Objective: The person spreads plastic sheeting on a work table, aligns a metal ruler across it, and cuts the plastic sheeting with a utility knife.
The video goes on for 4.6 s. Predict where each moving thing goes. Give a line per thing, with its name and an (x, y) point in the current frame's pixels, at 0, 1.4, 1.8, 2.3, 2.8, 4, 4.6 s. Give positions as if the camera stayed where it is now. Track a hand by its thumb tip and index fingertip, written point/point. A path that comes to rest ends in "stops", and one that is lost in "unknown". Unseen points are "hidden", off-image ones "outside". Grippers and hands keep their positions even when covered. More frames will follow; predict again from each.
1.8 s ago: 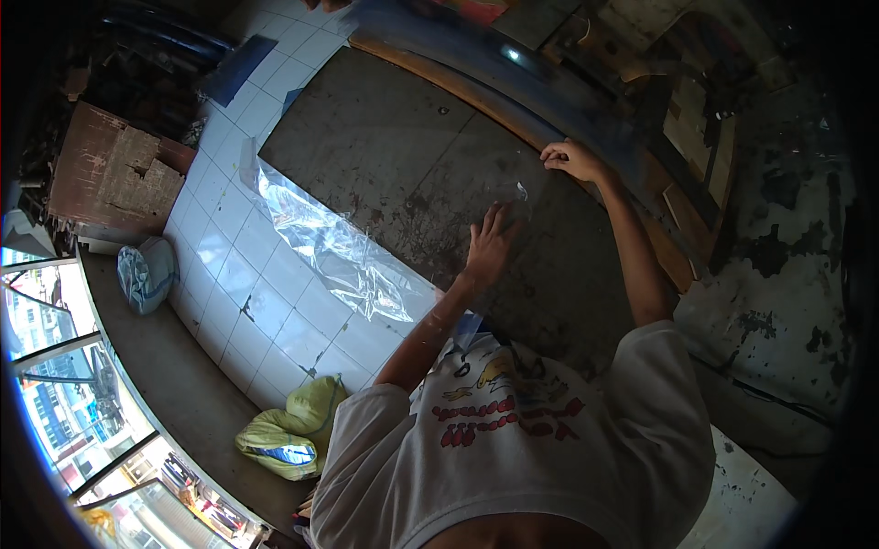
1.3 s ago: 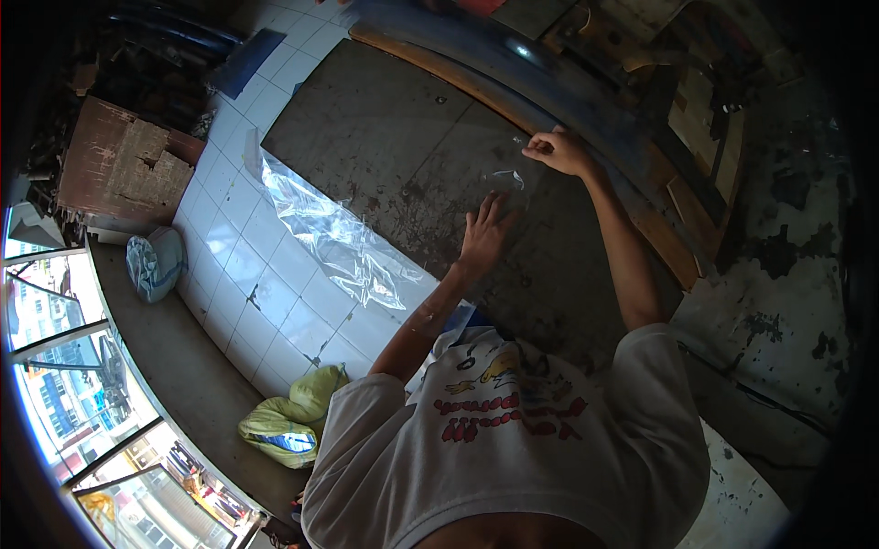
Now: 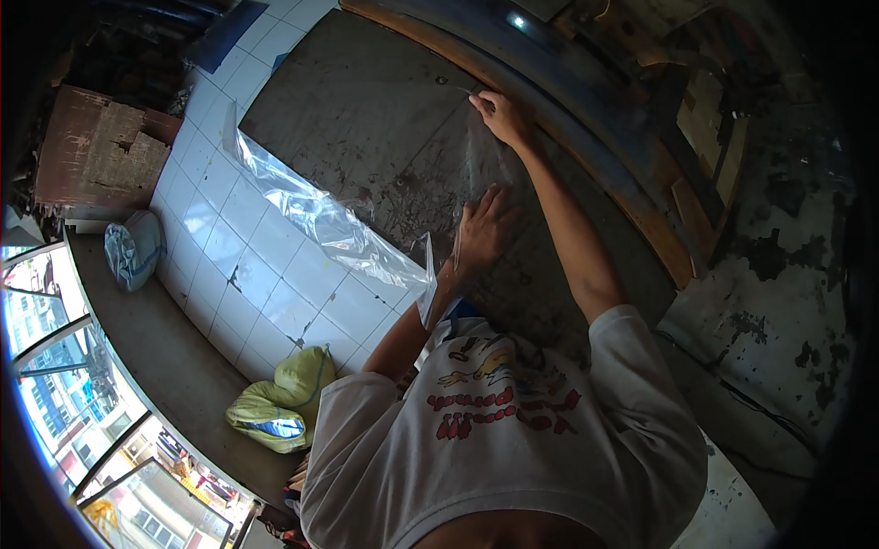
clear plastic sheet: (371, 185) (383, 170) (380, 178) (381, 179) (379, 186) (395, 170) (346, 169)
left hand: (507, 231)/(518, 207) (499, 230)/(517, 206) (475, 263)/(492, 239) (457, 313)/(453, 302) (456, 303)/(462, 308) (375, 216)/(365, 201) (226, 137)/(232, 142)
right hand: (471, 96)/(479, 100) (525, 200)/(533, 196) (519, 196)/(532, 195) (518, 192)/(531, 191) (524, 183)/(534, 185) (544, 140)/(550, 151) (559, 151)/(568, 160)

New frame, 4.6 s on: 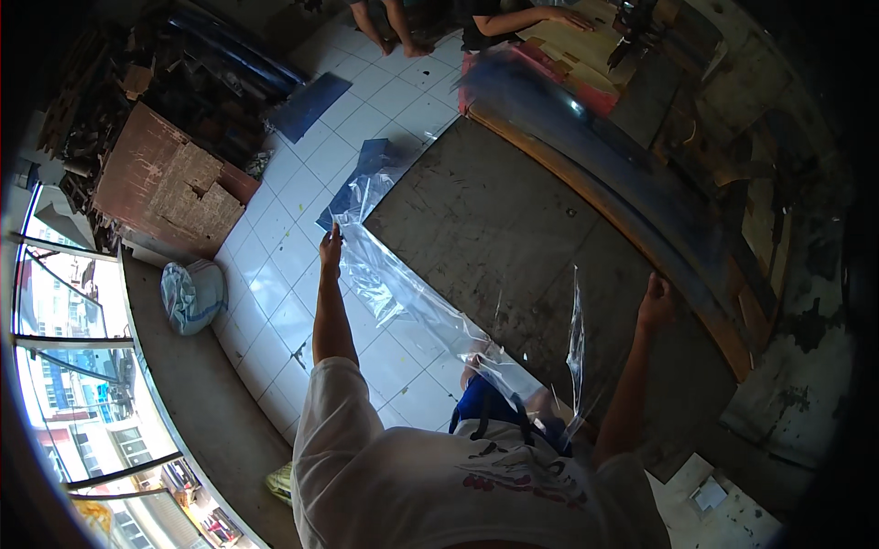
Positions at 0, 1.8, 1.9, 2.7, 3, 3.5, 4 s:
clear plastic sheet: (467, 281) (487, 270) (483, 269) (499, 270) (547, 312) (568, 355) (492, 335)
left hand: (333, 223)/(333, 227) (625, 280)/(642, 271) (623, 278)/(640, 270) (632, 284)/(638, 286) (693, 332)/(700, 337) (703, 431)/(715, 429) (392, 340)/(421, 330)
right hand: (654, 272)/(657, 277) (641, 298)/(646, 303) (635, 307)/(641, 310) (590, 381)/(587, 387) (633, 418)/(625, 421) (668, 466)/(657, 469) (668, 464)/(663, 465)

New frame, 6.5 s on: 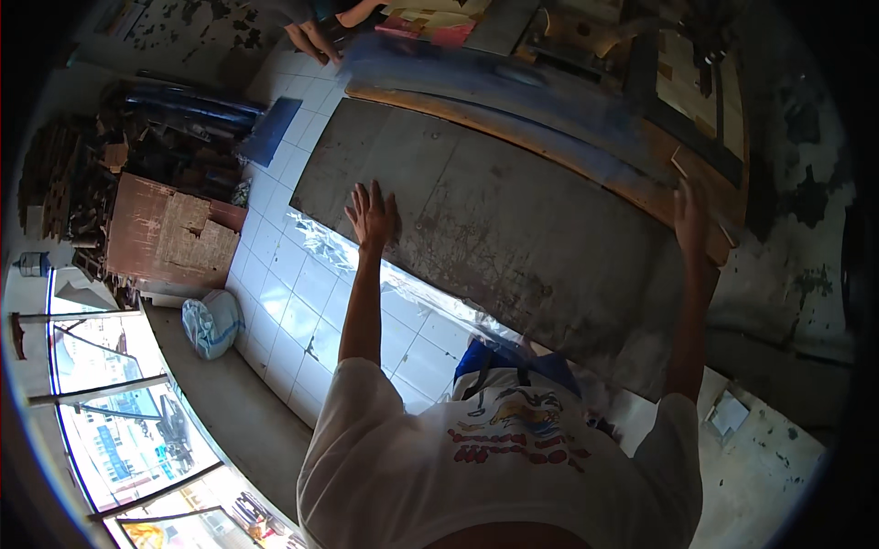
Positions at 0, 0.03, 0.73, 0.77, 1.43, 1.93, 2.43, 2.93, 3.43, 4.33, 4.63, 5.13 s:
clear plastic sheet: (488, 261) (489, 261) (511, 264) stops
long metal ruler: (549, 121) (549, 121) (551, 124) (555, 125) (519, 225) (515, 228) (525, 237) (555, 255) stops
left hand: (380, 193)/(360, 181) (385, 194)/(365, 181) (386, 186)/(364, 175) (386, 187)/(364, 175) (366, 182)/(360, 174) (380, 177)/(362, 174) (385, 176)/(366, 175) (376, 172)/(356, 171) stops
right hand: (682, 195)/(692, 181) (667, 186)/(677, 169) (632, 164)/(638, 152) (633, 167)/(639, 154) (616, 293)/(632, 281) (618, 297)/(628, 279) (618, 298)/(628, 283) (684, 333)/(697, 330) (697, 328)/(698, 340) stops

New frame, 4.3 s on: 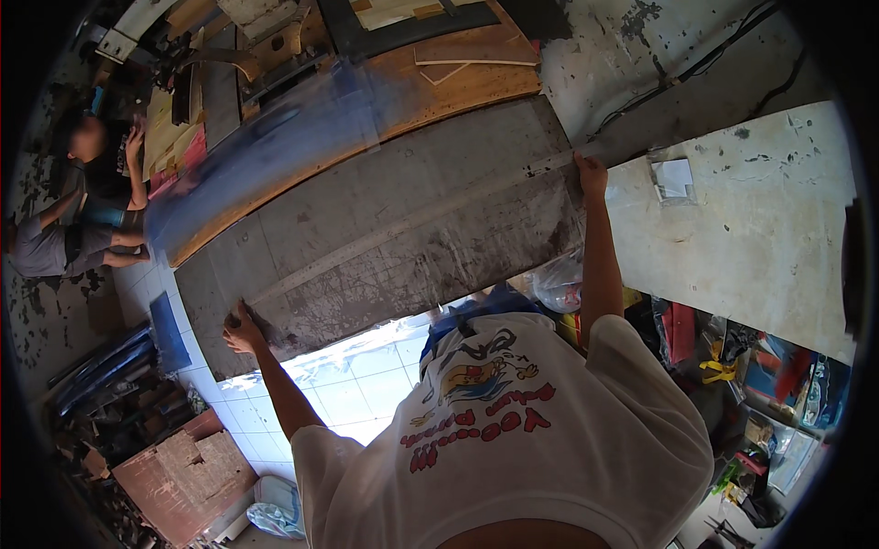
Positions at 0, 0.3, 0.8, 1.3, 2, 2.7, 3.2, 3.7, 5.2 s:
long metal ruler: (416, 218) (418, 217) (420, 215) (417, 215) (412, 216) (415, 216) (412, 219) (408, 219) (395, 224)
right hand: (574, 152)/(582, 159) (573, 152)/(577, 162) (570, 155)/(579, 160) (571, 202)/(594, 196) (582, 256)/(579, 261) (588, 234)/(589, 240) (573, 149)/(573, 157) (572, 155)/(575, 162) (577, 157)/(579, 163)

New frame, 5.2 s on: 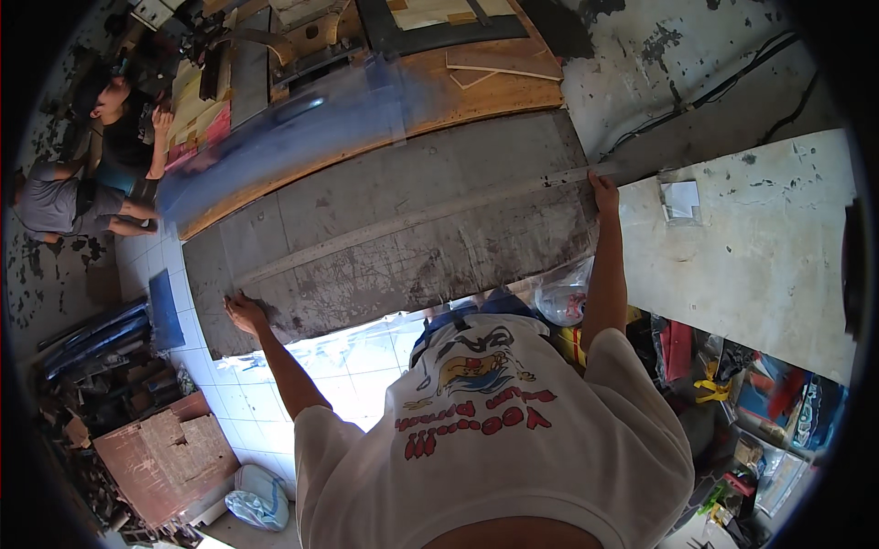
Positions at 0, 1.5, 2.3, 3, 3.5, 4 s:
long metal ruler: (409, 220) (378, 232) (421, 219) stops

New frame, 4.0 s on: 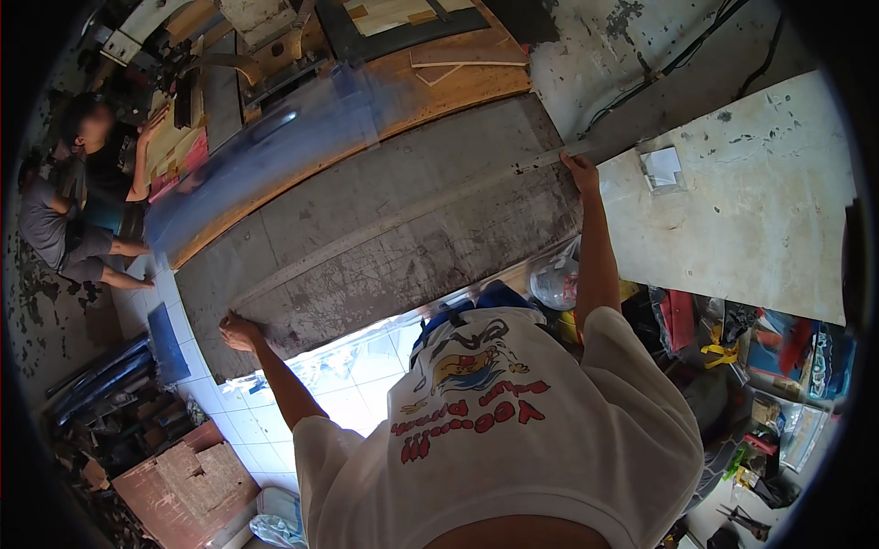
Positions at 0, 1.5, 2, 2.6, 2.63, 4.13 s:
long metal ruler: (404, 217) (393, 220) (406, 212) (404, 214) (405, 214) (423, 217)

